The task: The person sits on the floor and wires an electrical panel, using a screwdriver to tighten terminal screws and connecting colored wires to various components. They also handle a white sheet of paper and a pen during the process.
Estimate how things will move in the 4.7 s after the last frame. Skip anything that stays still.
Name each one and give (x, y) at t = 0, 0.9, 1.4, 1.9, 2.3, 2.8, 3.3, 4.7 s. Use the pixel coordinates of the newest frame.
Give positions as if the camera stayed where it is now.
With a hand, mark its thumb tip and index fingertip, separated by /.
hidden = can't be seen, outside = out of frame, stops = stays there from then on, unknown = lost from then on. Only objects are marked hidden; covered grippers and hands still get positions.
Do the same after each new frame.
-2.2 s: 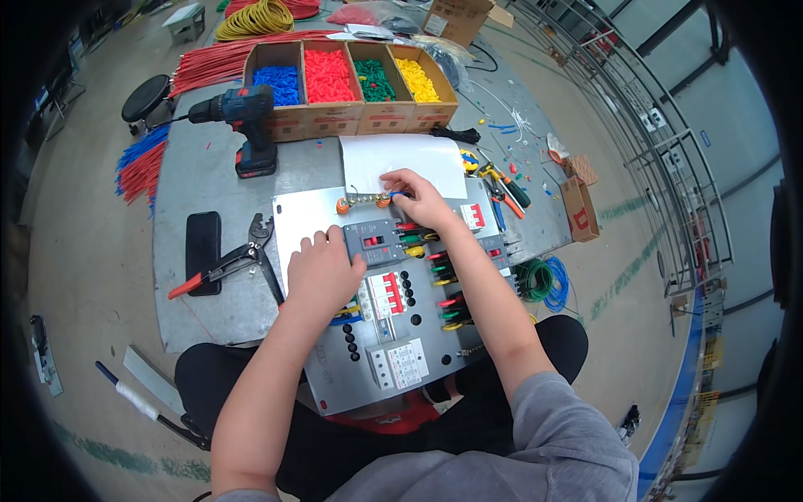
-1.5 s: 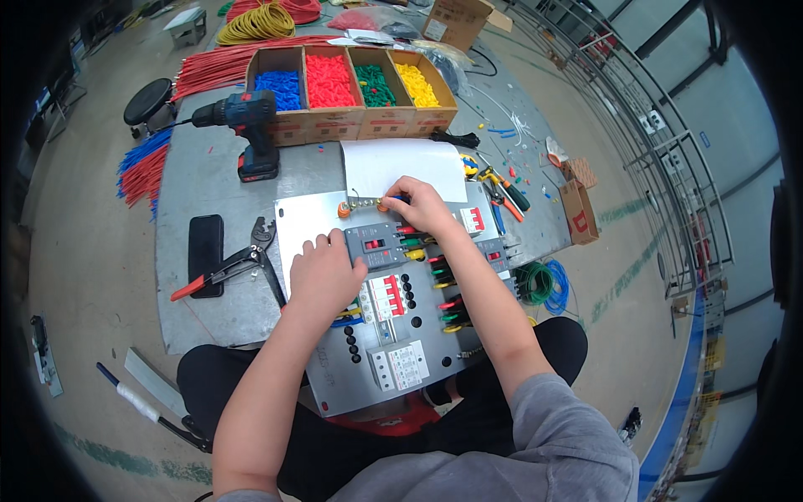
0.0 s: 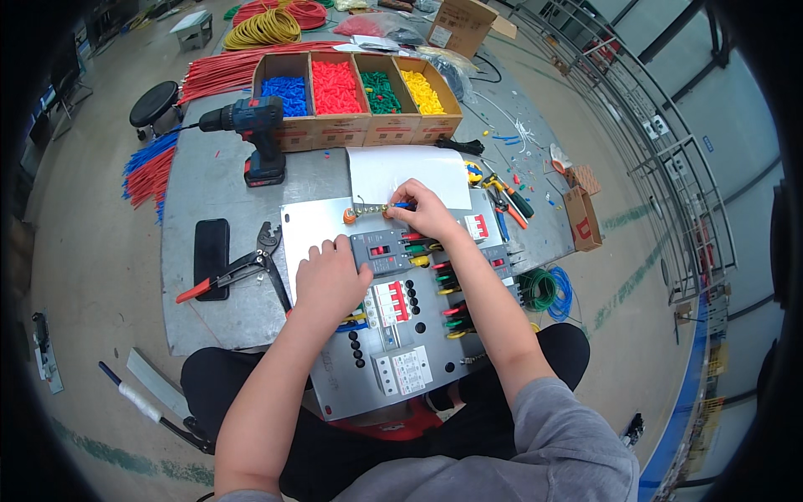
right hand: (393, 212)/(393, 204) (393, 213)/(393, 204) (391, 214)/(391, 207) (390, 214)/(390, 204) (392, 211)/(390, 199) (401, 209)/(395, 202) (400, 212)/(391, 203) (388, 202)/(416, 224)

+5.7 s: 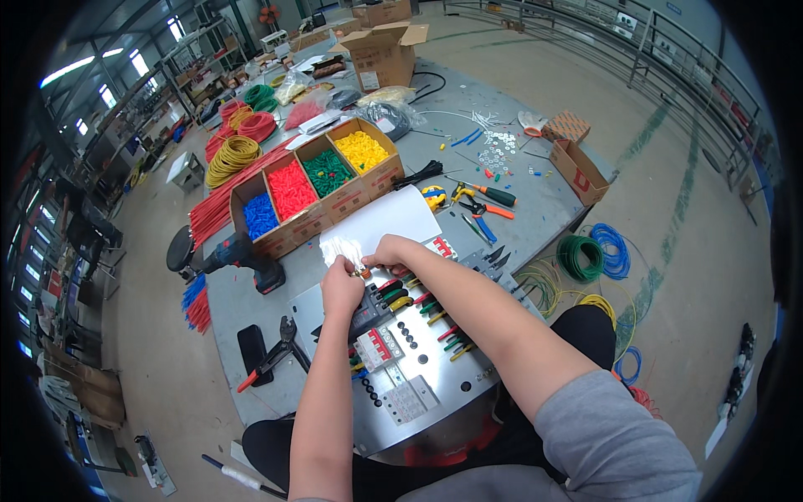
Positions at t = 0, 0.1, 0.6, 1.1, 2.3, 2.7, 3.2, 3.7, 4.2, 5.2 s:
right hand: (359, 263)/(384, 269) (358, 263)/(383, 269) (359, 262)/(384, 268) (358, 262)/(383, 269) (360, 263)/(384, 267) (357, 263)/(381, 268) (355, 264)/(381, 270) (354, 264)/(381, 270) (356, 264)/(382, 269) (458, 170)/(460, 169)

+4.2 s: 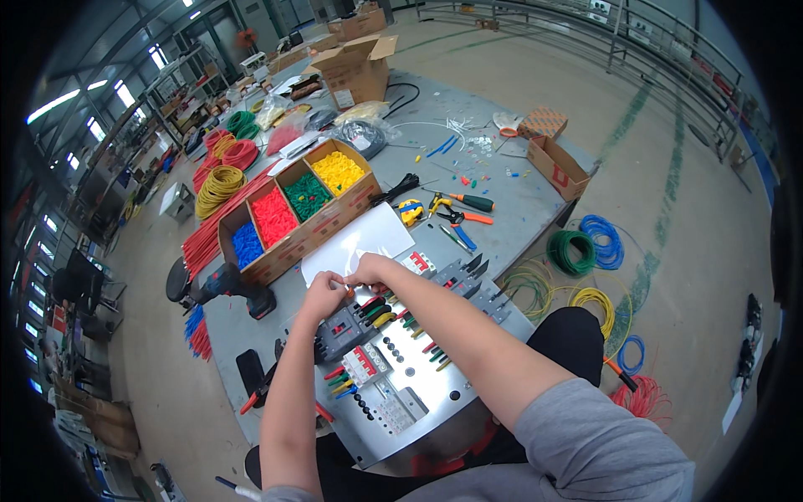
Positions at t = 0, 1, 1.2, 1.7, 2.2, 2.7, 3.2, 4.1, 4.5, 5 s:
right hand: (346, 282)/(372, 286) (437, 182)/(440, 180) (493, 178)/(494, 173) (483, 174)/(487, 170) (453, 166)/(452, 164) (346, 277)/(346, 280) (345, 287)/(346, 288) (350, 291)/(352, 291) (352, 291)/(351, 289) (357, 287)/(355, 286)

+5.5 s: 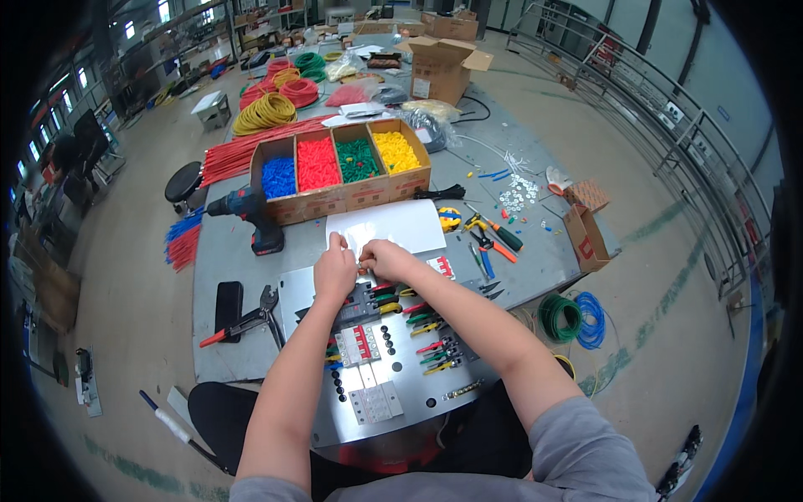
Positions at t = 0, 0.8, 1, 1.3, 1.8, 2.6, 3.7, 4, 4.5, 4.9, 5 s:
left hand: (340, 250)/(337, 247) (339, 252)/(338, 231) (341, 249)/(337, 226) (342, 247)/(335, 228) (359, 256)/(352, 255) (356, 259)/(348, 260) (360, 263)/(355, 263) stops

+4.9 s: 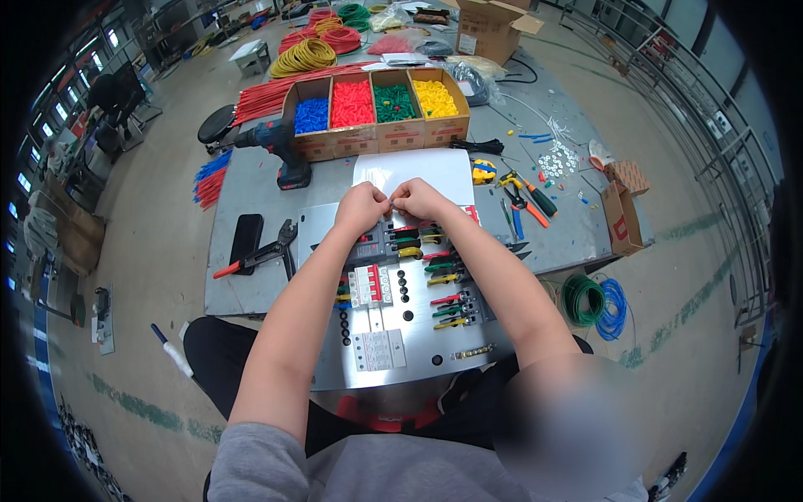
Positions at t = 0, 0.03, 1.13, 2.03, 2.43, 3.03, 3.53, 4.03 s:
left hand: (387, 206)/(383, 206) (387, 206)/(382, 205) (377, 203)/(382, 202) (269, 203)/(276, 205) (303, 208)/(302, 210) (322, 253)/(317, 256) (326, 263)/(319, 273) (326, 263)/(321, 268)

